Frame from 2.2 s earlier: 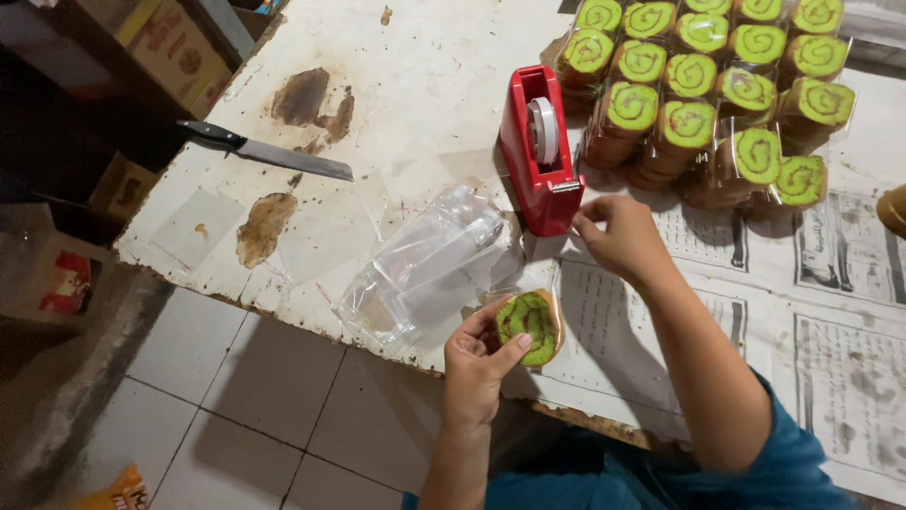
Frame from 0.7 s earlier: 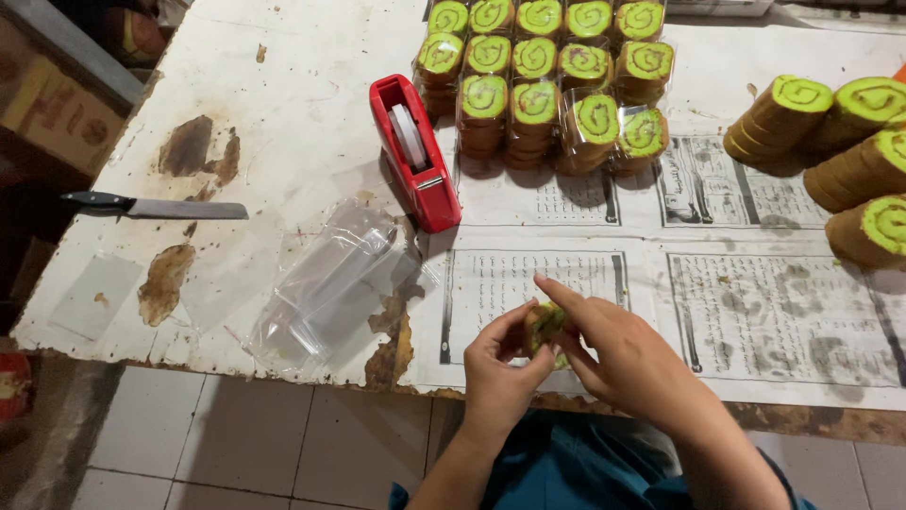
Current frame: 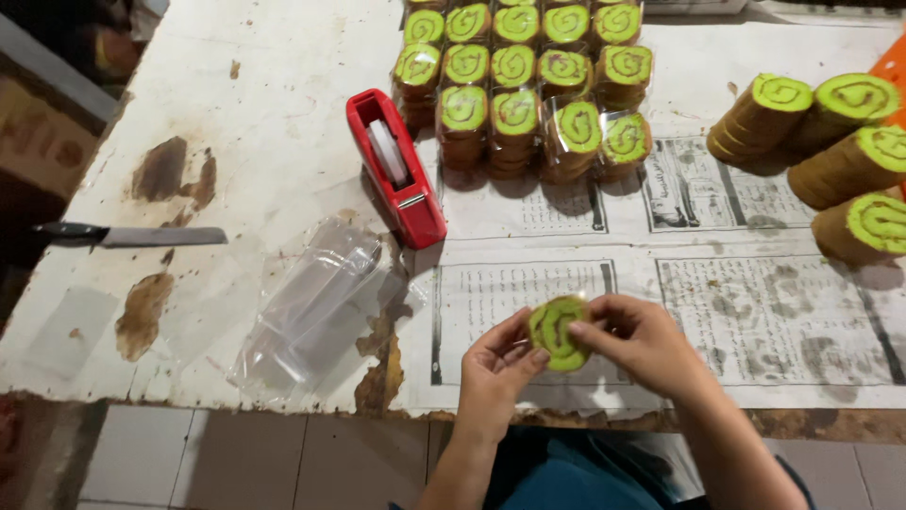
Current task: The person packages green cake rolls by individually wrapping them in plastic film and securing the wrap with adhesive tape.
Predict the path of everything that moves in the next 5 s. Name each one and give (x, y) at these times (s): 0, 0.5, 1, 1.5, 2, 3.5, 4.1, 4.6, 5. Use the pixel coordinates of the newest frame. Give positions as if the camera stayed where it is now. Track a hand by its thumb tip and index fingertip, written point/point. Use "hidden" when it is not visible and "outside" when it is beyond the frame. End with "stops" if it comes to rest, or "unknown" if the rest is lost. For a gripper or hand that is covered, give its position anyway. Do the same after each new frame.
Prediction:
wrapped green cake roll slice: (561, 333) (642, 135) (627, 133) stops
green cake roll slice: (878, 224) (878, 224) (878, 224) hidden hidden (889, 220) outside (702, 331) (659, 332)
clear plastic wrapping sheet: hidden hidden hidden hidden (384, 317) (601, 349) (612, 344) stops
left hand: (548, 355)/(528, 310) (525, 329)/(526, 307) (504, 325)/(506, 304) (394, 336)/(377, 314) (389, 330)/(382, 320) (623, 323)/(647, 304) (621, 318)/(646, 299) (551, 291)/(653, 310) (601, 329)/(637, 301)
right hand: (571, 334)/(571, 333) (646, 124)/(659, 145) (689, 113)/(669, 180) (584, 397)/(571, 373) (565, 384)/(556, 367) (829, 225)/outside (899, 238)/outside (684, 366)/(720, 277) (656, 367)/(680, 280)

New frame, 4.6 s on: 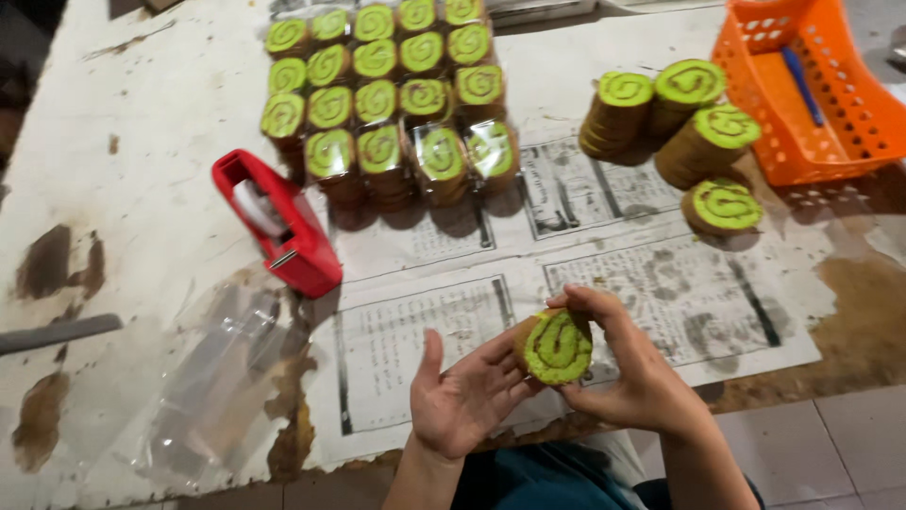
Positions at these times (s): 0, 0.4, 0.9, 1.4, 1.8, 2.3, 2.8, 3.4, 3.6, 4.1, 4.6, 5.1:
green cake roll slice: (555, 347) (518, 355) (498, 357) (483, 355) (484, 358) (485, 370) (496, 376) (488, 367) (485, 365) (479, 361) (476, 366) (484, 364)
left hand: (429, 327)/(534, 324) (473, 359)/(515, 319) (461, 354)/(502, 313) (469, 344)/(491, 327) (480, 352)/(490, 332) (482, 361)/(492, 340) (500, 372)/(505, 343) (502, 368)/(499, 338) (499, 365)/(501, 337) (494, 359)/(494, 334) (481, 358)/(487, 335) (482, 365)/(487, 331)
right hand: (559, 378)/(570, 289) (532, 385)/(530, 300) (514, 393)/(512, 297) (499, 396)/(471, 385) (499, 395)/(479, 384) (538, 350)/(543, 364) (523, 397)/(562, 405) (508, 390)/(535, 397) (504, 389)/(527, 397) (490, 400)/(512, 398) (495, 377)/(490, 365) (497, 381)/(502, 373)

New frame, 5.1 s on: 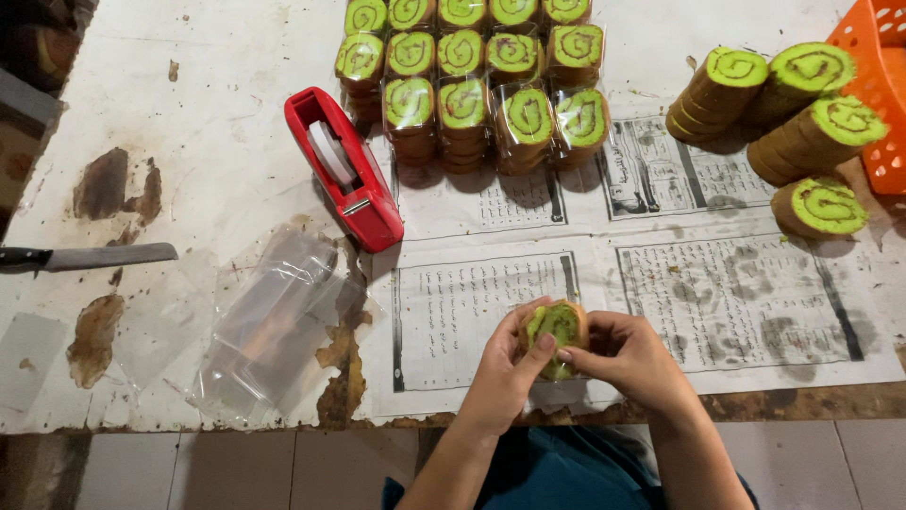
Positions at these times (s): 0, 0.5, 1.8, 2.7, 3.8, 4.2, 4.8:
green cake roll slice: (555, 336) (566, 334) (534, 325) (360, 351) (361, 350) (421, 341) (484, 342)
clear plastic wrapping sheet: (555, 339) (566, 337) (534, 326) (363, 350) (363, 349) (422, 340) (484, 342)
left hand: (554, 336)/(554, 304) (552, 343)/(543, 321) (529, 352)/(515, 312) (357, 375)/(342, 347) (359, 374)/(343, 346) (419, 363)/(398, 329) (478, 364)/(464, 326)
right hand: (559, 355)/(563, 348) (565, 356)/(559, 336) (533, 346)/(536, 338) (355, 194)/(369, 202) (403, 218)/(408, 220) (444, 341)/(431, 334) (526, 335)/(574, 223)

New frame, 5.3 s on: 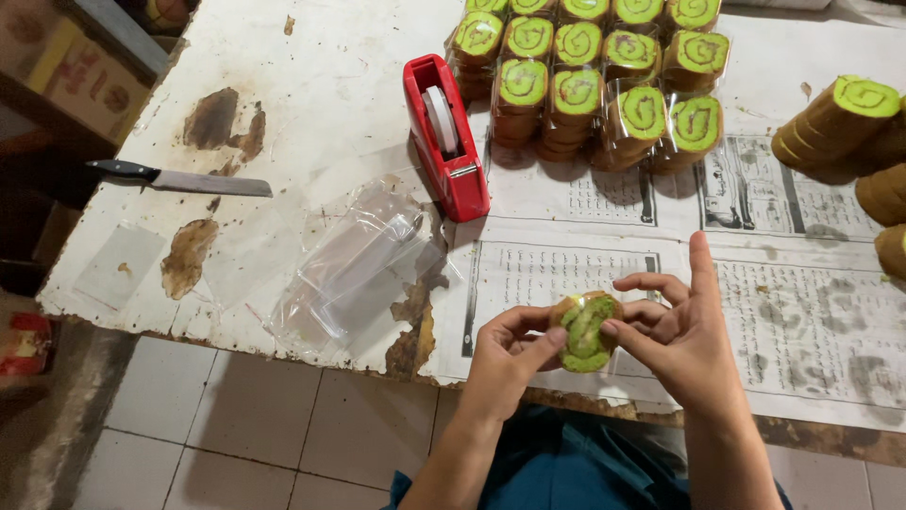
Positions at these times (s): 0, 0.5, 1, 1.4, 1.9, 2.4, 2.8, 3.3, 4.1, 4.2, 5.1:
green cake roll slice: (585, 331) (589, 335) (589, 333) (587, 331) (587, 330) (582, 328) (576, 319) (586, 314) (735, 293) (778, 252) (697, 106)
clear plastic wrapping sheet: (585, 331) (589, 335) (589, 333) (587, 331) (587, 330) (582, 328) (576, 319) (586, 314) (735, 293) (778, 252) (697, 106)
left hand: (566, 335)/(566, 320) (574, 335)/(565, 319) (572, 330)/(566, 315) (570, 331)/(564, 312) (580, 344)/(569, 314) (573, 341)/(561, 314) (576, 334)/(565, 310) (574, 329)/(560, 303) (636, 308)/(633, 293) (633, 304)/(637, 296) (449, 295)/(446, 293)
right hand: (614, 329)/(705, 231) (599, 337)/(693, 231) (592, 330)/(686, 228) (591, 326)/(678, 229) (585, 325)/(682, 227) (607, 334)/(632, 241) (592, 330)/(586, 256) (578, 320)/(651, 250) (734, 303)/(726, 307) (773, 267)/(767, 273) (711, 156)/(739, 157)

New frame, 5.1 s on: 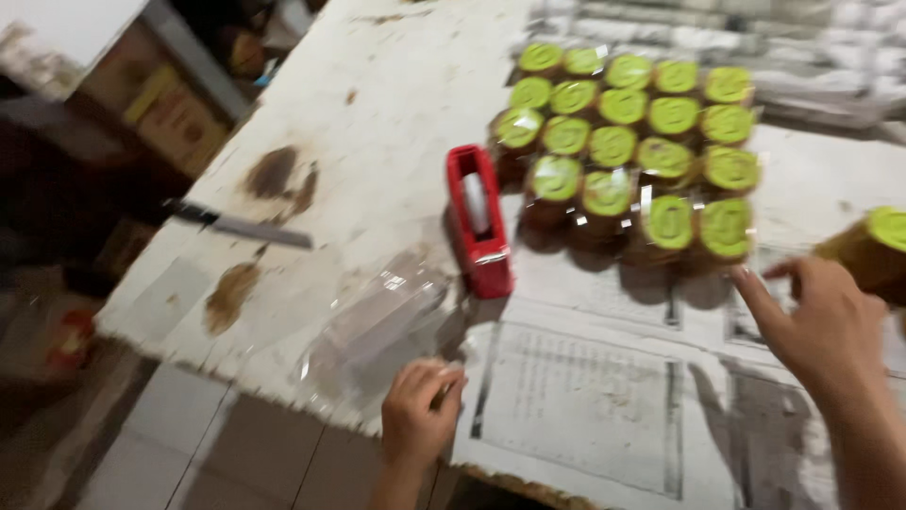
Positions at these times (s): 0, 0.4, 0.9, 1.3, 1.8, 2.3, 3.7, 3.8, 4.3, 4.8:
green cake roll slice: outside outside outside outside outside outside (765, 454) (734, 453) (663, 449) (637, 424)
clear plastic wrapping sheet: hidden (431, 342) (600, 435) (631, 433) (632, 440) (646, 440) (606, 428) (625, 436) (625, 456) (633, 437)
left hand: (462, 380)/(459, 378) (440, 364)/(437, 359) (595, 460)/(602, 444) (662, 486)/(618, 366) (644, 421)/(673, 408) (656, 420)/(681, 406) (603, 411)/(633, 386) (616, 425)/(644, 399) (598, 401)/(664, 410) (630, 429)/(634, 403)
right hand: (738, 279)/(768, 281) (670, 410)/(679, 406) (633, 472)/(629, 397) (755, 501)/(752, 435) outside outside (762, 486)/(756, 425) (721, 496)/(723, 428) (666, 490)/(662, 423) (641, 477)/(686, 391)

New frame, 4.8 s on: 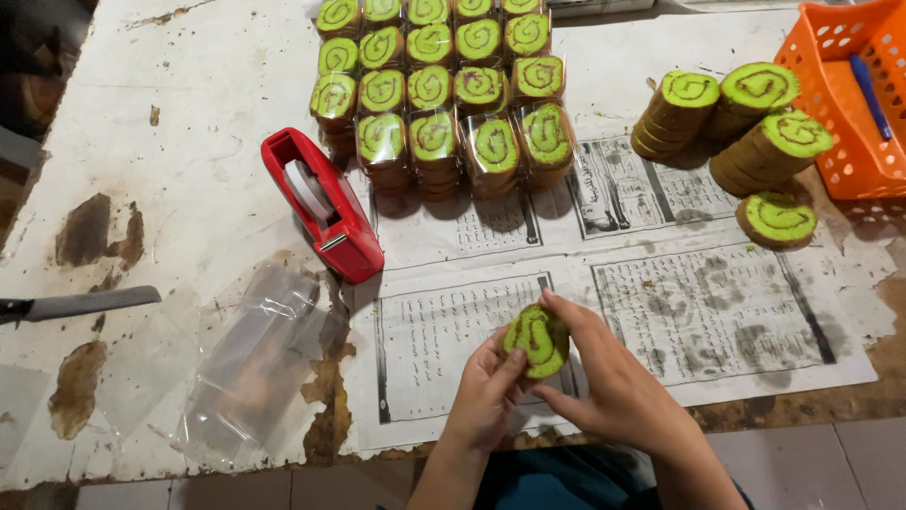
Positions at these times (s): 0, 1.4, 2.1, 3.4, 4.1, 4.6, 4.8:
green cake roll slice: (537, 341) (538, 361) (541, 361) (544, 368) (548, 371) (550, 366) (548, 363)
clear plastic wrapping sheet: (532, 356) (542, 365) (546, 366) (545, 371) (549, 374) (550, 368) (549, 366)
left hand: (525, 350)/(528, 324) (544, 373)/(541, 340) (559, 379)/(554, 342) (546, 382)/(549, 346) (560, 390)/(559, 342) (535, 361)/(540, 357) (536, 362)/(536, 347)
right hand: (533, 391)/(545, 299) (560, 372)/(568, 386) (561, 361)/(565, 378) (596, 367)/(565, 341) (566, 378)/(567, 360) (556, 368)/(562, 356) (560, 369)/(560, 351)

